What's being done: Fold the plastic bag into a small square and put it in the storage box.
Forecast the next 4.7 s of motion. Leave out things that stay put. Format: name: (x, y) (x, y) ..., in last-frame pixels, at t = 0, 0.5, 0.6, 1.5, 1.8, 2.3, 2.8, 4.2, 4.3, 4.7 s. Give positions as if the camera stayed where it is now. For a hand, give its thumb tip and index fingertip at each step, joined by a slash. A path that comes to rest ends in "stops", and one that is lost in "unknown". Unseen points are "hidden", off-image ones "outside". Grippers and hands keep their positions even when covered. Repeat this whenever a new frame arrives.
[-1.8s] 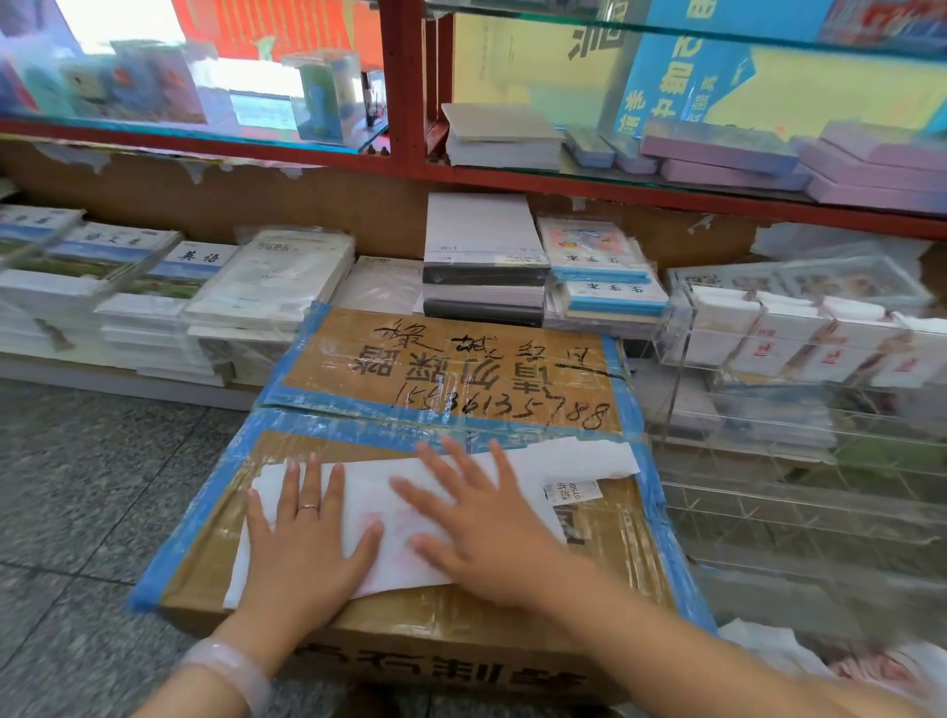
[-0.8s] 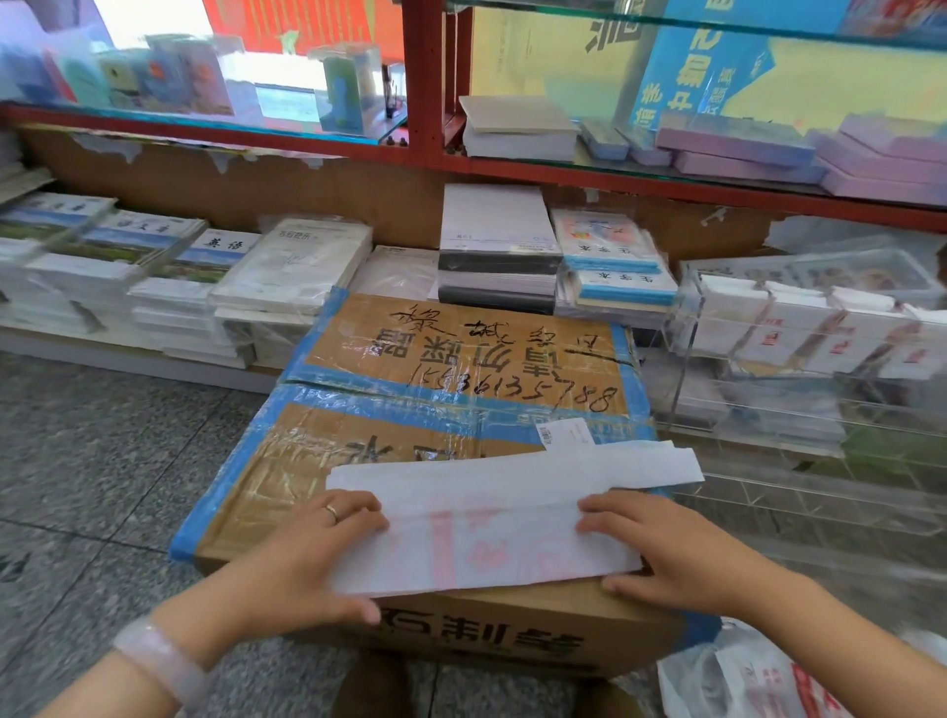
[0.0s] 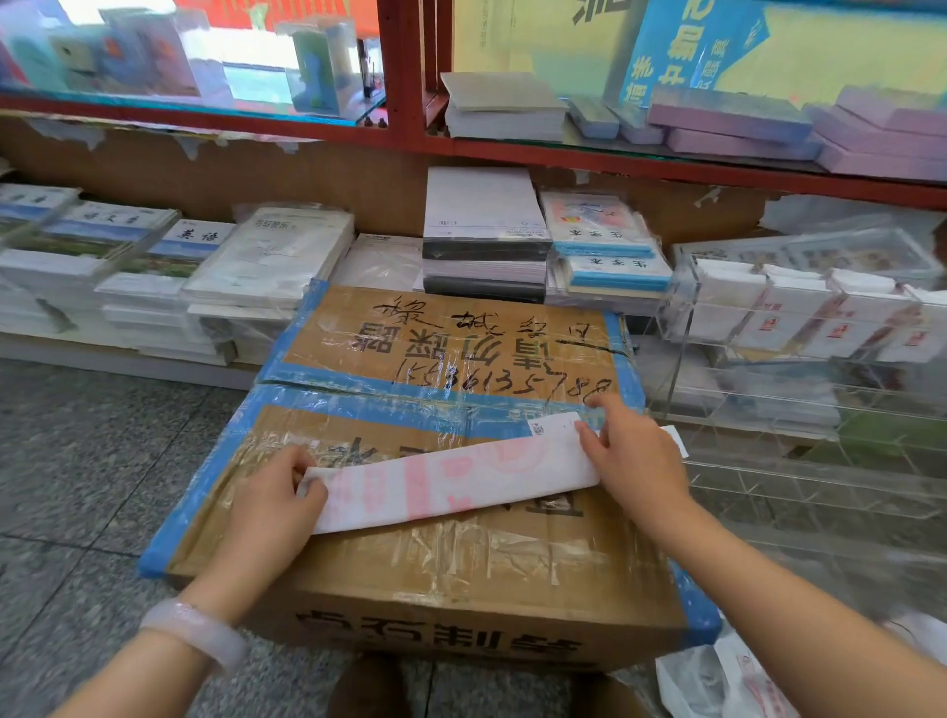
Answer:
white plastic bag with faint red print: (466, 478) (449, 484) (454, 480) (484, 484) (494, 577) (523, 524) (518, 523) (539, 534) (533, 536) (533, 551)
left hand: (313, 469)/(314, 468) (365, 462)/(363, 431) (421, 470)/(420, 451) (381, 476)/(385, 486) (438, 600)/(474, 600) (458, 525)/(469, 525) (458, 501)/(456, 523) (509, 559)/(484, 506) (501, 588)/(466, 536) (469, 647)/(473, 539)
right hand: (578, 422)/(582, 402) (434, 532)/(408, 466) (431, 532)/(408, 464) (497, 579)/(491, 488) (519, 652)/(484, 537) (509, 539)/(491, 536) (491, 591)/(508, 632) (505, 575)/(506, 518) (519, 564)/(522, 526) (641, 518)/(616, 441)

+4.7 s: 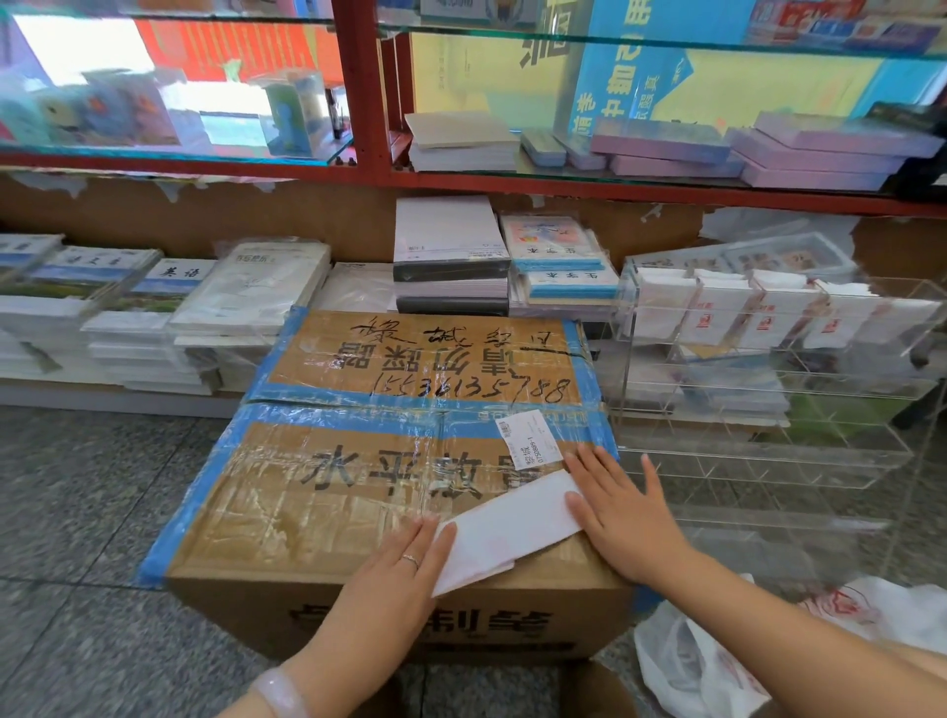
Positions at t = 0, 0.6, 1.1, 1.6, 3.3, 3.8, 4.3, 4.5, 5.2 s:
white plastic bag with faint red print: (500, 530) (467, 529) (471, 485) (475, 494) hidden hidden hidden hidden (906, 296)
left hand: (447, 623)/(447, 524) (449, 570)/(444, 544) (464, 522)/(469, 489) (445, 475)/(440, 487) unknown
right hand: (586, 488)/(572, 430) (492, 573)/(460, 516) (484, 504)/(470, 495) (500, 471)/(509, 428) unknown

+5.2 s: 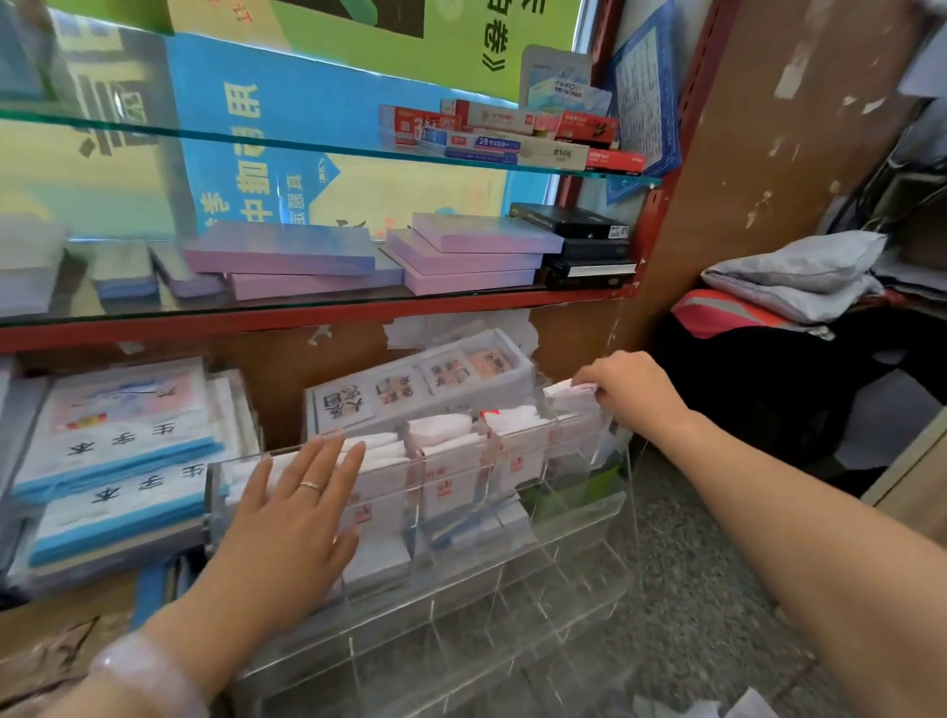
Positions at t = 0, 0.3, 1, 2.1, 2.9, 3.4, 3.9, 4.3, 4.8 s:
white plastic bag with faint red print: (574, 403) (571, 407) (566, 425) (575, 444) stops
left hand: (366, 498)/(355, 421) (357, 540)/(343, 491) (369, 556)/(346, 451) outside unknown
right hand: (595, 377)/(565, 375) (584, 386)/(569, 401) (556, 406)/(543, 398) outside unknown

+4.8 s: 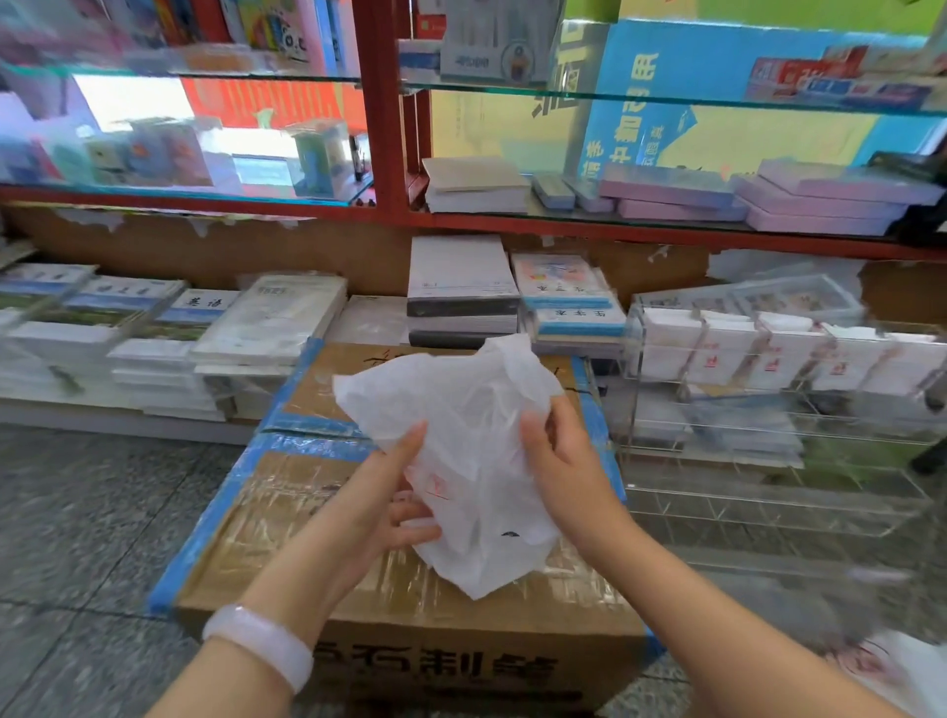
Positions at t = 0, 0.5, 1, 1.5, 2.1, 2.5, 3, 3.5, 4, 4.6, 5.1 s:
white plastic bag with bold red print: (466, 459) (463, 444) (438, 414) (412, 494) (424, 529) (431, 514) (448, 515) (447, 521) (457, 519) (441, 537) (420, 486)
left hand: (439, 425)/(440, 432) (454, 475)/(451, 509) (323, 440)/(342, 458) (275, 561)/(274, 576) (332, 411)/(339, 425) (312, 434)/(317, 437) (327, 446)/(325, 452) (342, 428)/(345, 412) (389, 472)/(370, 428) (307, 664)/(345, 568) (298, 492)/(315, 509)
right hand: (507, 420)/(507, 414) (500, 472)/(476, 410) (582, 440)/(578, 411) (610, 535)/(611, 508) (528, 516)/(516, 428) (608, 393)/(593, 395) (382, 549)/(361, 517) (370, 503)/(356, 470) (560, 443)/(569, 415) (532, 687)/(490, 598) (580, 481)/(573, 462)

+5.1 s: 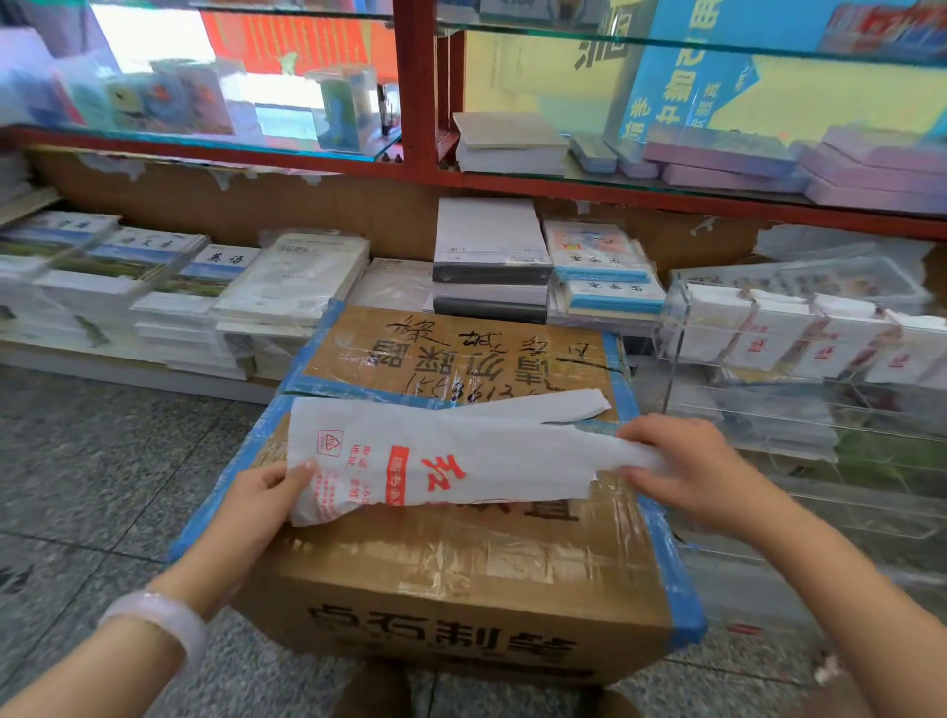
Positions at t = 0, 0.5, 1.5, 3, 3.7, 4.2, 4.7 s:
white plastic bag with bold red print: (444, 459) (430, 454) (429, 474) (443, 481) (428, 489) (439, 490) (449, 494)
left hand: (318, 457)/(335, 475) (292, 459)/(309, 463) (300, 462)/(307, 474) (390, 490)/(369, 423) (335, 611)/(350, 476) (337, 514)/(356, 507) (320, 453)/(318, 468)
right hand: (613, 465)/(606, 444) (573, 367)/(571, 340) (453, 469)/(432, 431) (517, 449)/(509, 402) (539, 498)/(544, 506) (549, 487)/(544, 479) (536, 477)/(558, 502)

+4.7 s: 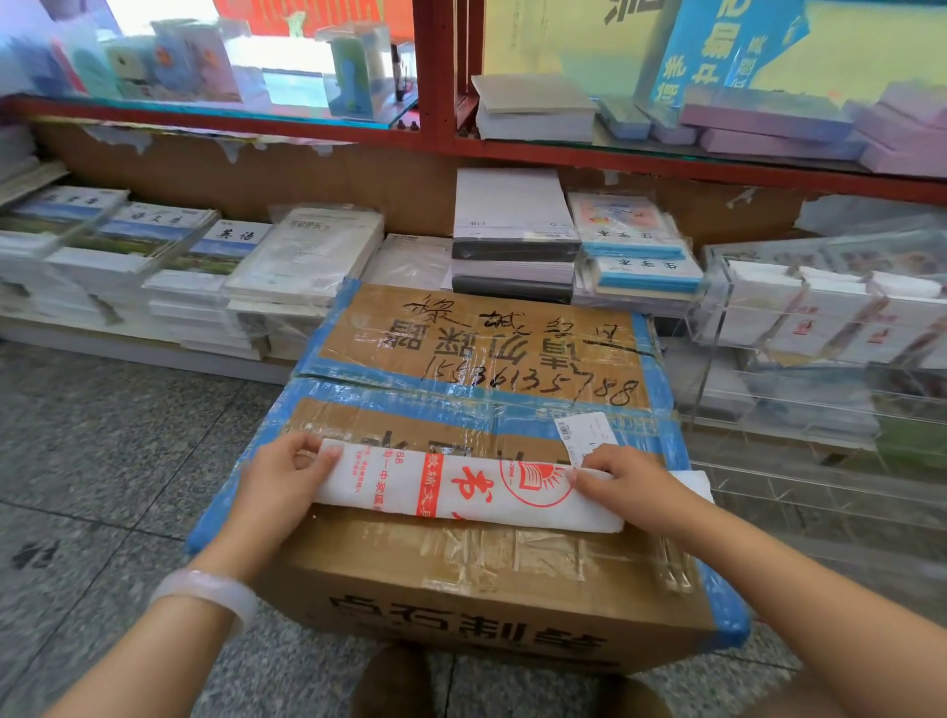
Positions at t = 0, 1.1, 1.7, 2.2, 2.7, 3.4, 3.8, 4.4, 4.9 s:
white plastic bag with bold red print: (473, 486) (492, 486) (479, 489) (484, 509) (511, 556) (498, 504) (493, 512) (503, 517) (514, 528)
left hand: (338, 441)/(337, 457) (499, 465)/(491, 427) (348, 451)/(325, 410) (418, 505)/(417, 520) (492, 582)/(516, 507) (462, 489)/(474, 495) (451, 487)/(443, 511) (447, 476)/(447, 467) (437, 528)/(430, 517)
right hand: (566, 468)/(588, 495) (471, 520)/(454, 450) (602, 467)/(609, 415) (500, 590)/(486, 507) (501, 551)/(495, 516) (503, 537)/(489, 559) (520, 503)/(558, 470) (475, 559)/(450, 527) (487, 541)/(498, 536)

